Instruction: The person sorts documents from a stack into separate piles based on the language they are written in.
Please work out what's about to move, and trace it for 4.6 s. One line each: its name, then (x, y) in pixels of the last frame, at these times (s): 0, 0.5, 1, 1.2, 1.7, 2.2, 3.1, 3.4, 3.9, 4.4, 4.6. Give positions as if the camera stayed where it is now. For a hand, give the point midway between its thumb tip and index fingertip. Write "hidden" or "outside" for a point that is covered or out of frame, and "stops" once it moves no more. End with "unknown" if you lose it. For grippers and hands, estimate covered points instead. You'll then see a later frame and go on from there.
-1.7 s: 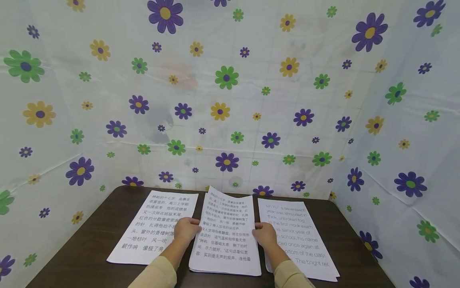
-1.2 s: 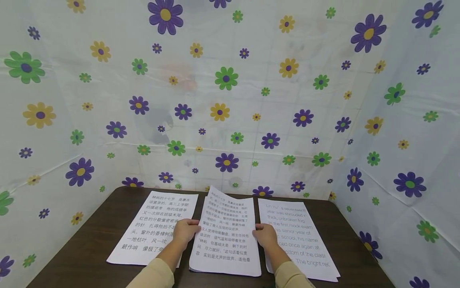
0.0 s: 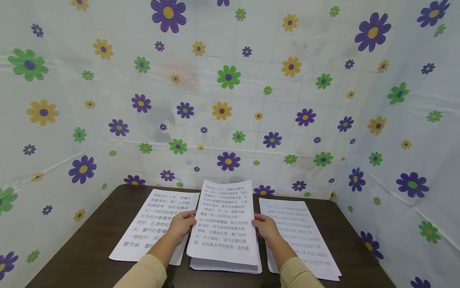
sheet with small Chinese text: (225, 221) (211, 219) (199, 217) (193, 217) (182, 217) (171, 218) (161, 223) stops
left hand: (194, 219) (181, 218) (168, 217) (163, 218) (150, 219) (138, 219) (128, 222) (128, 223) (126, 222) (135, 215) (155, 212)
right hand: (252, 220) (241, 220) (229, 218) (224, 218) (213, 219) (201, 221) (191, 224) (190, 225) (189, 227) (194, 222) (199, 220)

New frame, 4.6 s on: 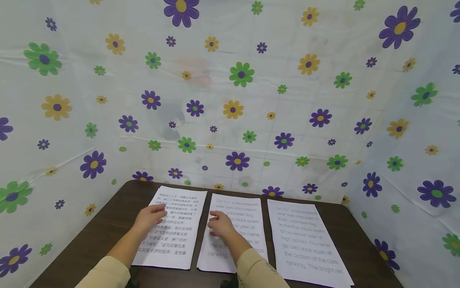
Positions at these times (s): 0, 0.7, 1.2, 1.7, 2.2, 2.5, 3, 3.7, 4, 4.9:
left hand: (163, 211) (193, 215) (201, 217) (204, 218) (204, 222) (205, 225) stops
right hand: (207, 220) (226, 218) (248, 219) (262, 223) (267, 230) (266, 232) (264, 233) stops

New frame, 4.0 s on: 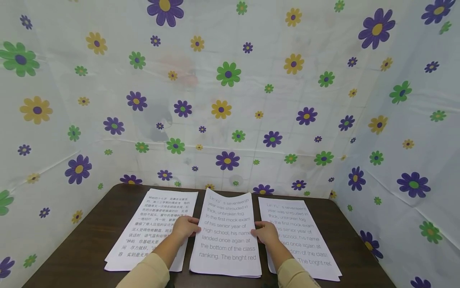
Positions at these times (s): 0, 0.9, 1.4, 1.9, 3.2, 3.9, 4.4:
sheet with English text: (226, 231) (227, 231) (226, 230) (227, 223) (243, 219) (258, 219) (268, 221)
left hand: (197, 229) (199, 226) (198, 228) (197, 222) (212, 215) (227, 216) (237, 217)
right hand: (254, 231) (254, 232) (253, 229) (254, 222) (272, 220) (288, 222) (298, 224)

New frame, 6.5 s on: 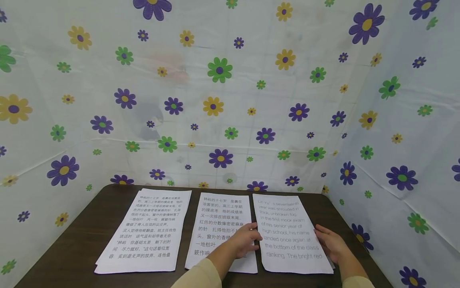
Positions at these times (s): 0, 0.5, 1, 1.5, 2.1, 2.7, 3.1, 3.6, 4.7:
left hand: (260, 234) (255, 230) (239, 224) (217, 217) (195, 214) (187, 213) (189, 217) (192, 220) (194, 228)
right hand: (317, 230) (317, 222) (301, 218) (287, 218) (272, 216) (259, 215) (255, 219) (252, 221) (249, 224)

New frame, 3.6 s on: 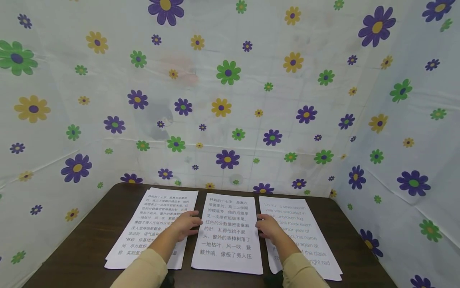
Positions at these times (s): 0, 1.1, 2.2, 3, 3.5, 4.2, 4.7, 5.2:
sheet with large Chinese text: (229, 230) (228, 230) (228, 227) (230, 217) (227, 217) (208, 216) (193, 214) (175, 215)
left hand: (198, 220) (200, 227) (199, 225) (201, 214) (197, 212) (177, 212) (163, 212) (144, 216)
right hand: (257, 223) (255, 225) (255, 223) (257, 219) (254, 214) (237, 212) (223, 212) (207, 216)

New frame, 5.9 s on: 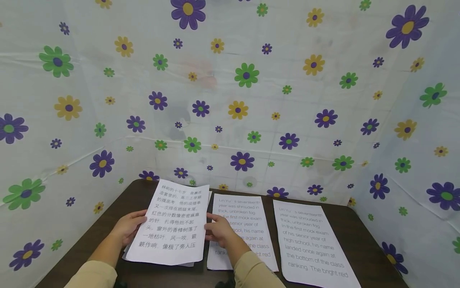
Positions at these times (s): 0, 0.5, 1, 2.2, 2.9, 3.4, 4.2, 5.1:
left hand: (144, 217) (142, 217) (141, 216) (153, 206) (179, 208) (190, 208) (204, 212) (207, 223)
right hand: (204, 223) (200, 226) (198, 230) (209, 219) (230, 215) (243, 215) (264, 218) (270, 226)

